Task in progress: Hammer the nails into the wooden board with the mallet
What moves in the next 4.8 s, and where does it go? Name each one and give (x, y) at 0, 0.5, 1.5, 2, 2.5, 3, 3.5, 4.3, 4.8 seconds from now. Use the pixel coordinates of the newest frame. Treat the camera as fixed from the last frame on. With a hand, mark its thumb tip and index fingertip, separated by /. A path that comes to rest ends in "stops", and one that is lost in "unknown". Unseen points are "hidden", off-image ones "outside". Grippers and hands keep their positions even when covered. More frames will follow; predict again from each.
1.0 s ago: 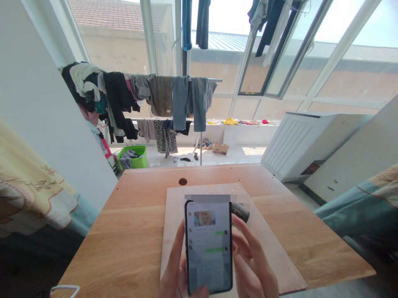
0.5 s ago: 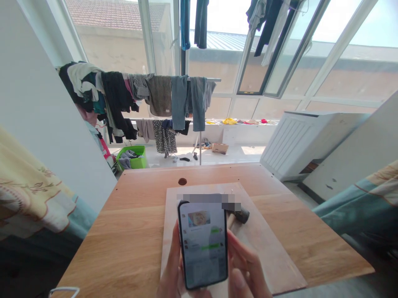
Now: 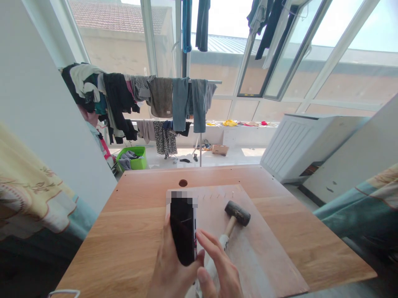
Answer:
black smartphone: (183, 229) (187, 169) (192, 175) stops
pale wooden board: (227, 246) (227, 246) (227, 246) (227, 246) (227, 246) (227, 246) (227, 246) (138, 242) (183, 239)
left hand: (197, 247)/(179, 219) (185, 180)/(184, 165) (189, 199)/(191, 197) (197, 194)/(199, 194) (207, 196)/(210, 196) (204, 194)/(204, 197) (180, 232)/(184, 220) unknown
right hand: (199, 272)/(195, 234) (228, 242)/(223, 230) (221, 195)/(220, 192) (213, 195)/(212, 192) (216, 189)/(215, 194) (206, 198)/(200, 201) (265, 224)/(263, 215) (195, 244)/(191, 224) (237, 241)/(232, 228)

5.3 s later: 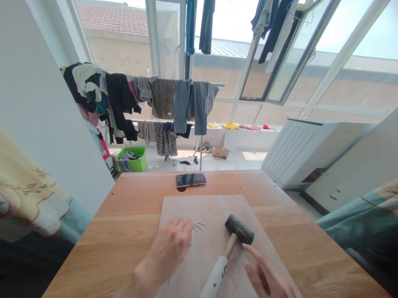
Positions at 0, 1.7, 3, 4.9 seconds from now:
black-headed mallet with white grip: (227, 252) (264, 249) (257, 233) (253, 227)
left hand: (186, 234)/(192, 234) (233, 209)/(237, 203) (235, 210)/(238, 201) (225, 208)/(228, 202)
right hand: (248, 265)/(242, 246) (260, 243)/(256, 235) (251, 228)/(248, 220) (248, 223)/(243, 214)

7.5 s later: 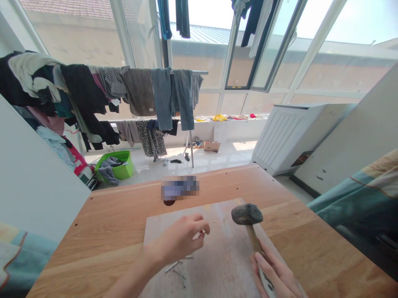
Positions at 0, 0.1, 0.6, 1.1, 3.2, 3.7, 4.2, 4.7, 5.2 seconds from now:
black-headed mallet with white grip: hidden (258, 249) (262, 251) (260, 251) hidden hidden (247, 256) (230, 251) (230, 252)
small steel nail: (203, 232) (204, 220) (209, 219) (214, 220) (215, 222) (215, 222) (215, 222) hidden hidden
small steel nail: hidden hidden hidden hidden (201, 216) (203, 221) stops
left hand: (199, 237)/(208, 239) (206, 225)/(213, 226) (210, 219)/(213, 221) (214, 223)/(217, 224) (201, 218)/(205, 214) (203, 223)/(207, 223) (203, 225)/(208, 225) (203, 225)/(208, 220) (203, 225)/(204, 218)

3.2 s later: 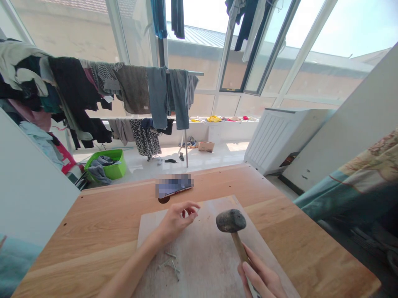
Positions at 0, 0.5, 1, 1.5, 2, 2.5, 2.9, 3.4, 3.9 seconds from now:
black-headed mallet with white grip: hidden hidden (238, 248) (222, 244) (222, 246) (228, 250) (227, 249) stops
small steel nail: (195, 212) (197, 217) stops
small steel nail: hidden hidden hidden hidden hidden (173, 253) (190, 213) (190, 219) (190, 221)
left hand: (195, 214)/(199, 210) (197, 219)/(201, 219) (197, 221)/(201, 221) (197, 221)/(202, 216) (197, 221)/(198, 214) (163, 261)/(166, 263) (190, 217)/(193, 213) (189, 222)/(194, 221) (189, 223)/(193, 222)

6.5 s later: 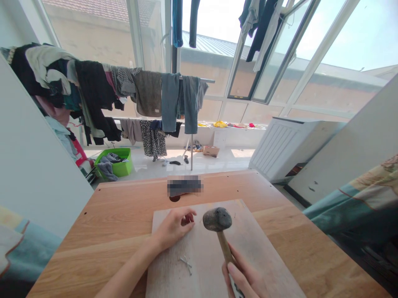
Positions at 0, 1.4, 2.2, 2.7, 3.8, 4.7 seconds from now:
black-headed mallet with white grip: (227, 252) (217, 247) (217, 246) (207, 247) (214, 246) (212, 248)
small steel nail: hidden (186, 253) (185, 220) (185, 222) stops
small steel nail: hidden hidden (185, 254) (185, 254) (175, 230) (178, 222)
left hand: (191, 225)/(197, 219) (179, 258)/(185, 261) (185, 220)/(188, 221) (182, 225)/(190, 212) (166, 235)/(173, 238) (177, 227)/(183, 222)
right hand: (226, 256)/(218, 242) (217, 249)/(210, 232) (218, 250)/(210, 232) (209, 253)/(201, 235) (215, 250)/(208, 233) (213, 252)/(208, 234)

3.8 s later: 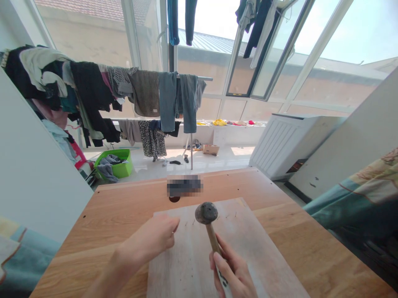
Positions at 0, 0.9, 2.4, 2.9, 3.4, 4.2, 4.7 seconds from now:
pale wooden board: (210, 256) (210, 256) (210, 256) (231, 256) (288, 251) (229, 257) (229, 257)
black-headed mallet with white grip: (215, 247) (213, 248) hidden (251, 260) stops
small steel nail: (175, 232) (178, 223) (178, 228) (178, 228) (178, 228) (178, 228) hidden
left hand: (166, 236)/(174, 240) (177, 228)/(183, 223) (169, 243)/(173, 236) unknown

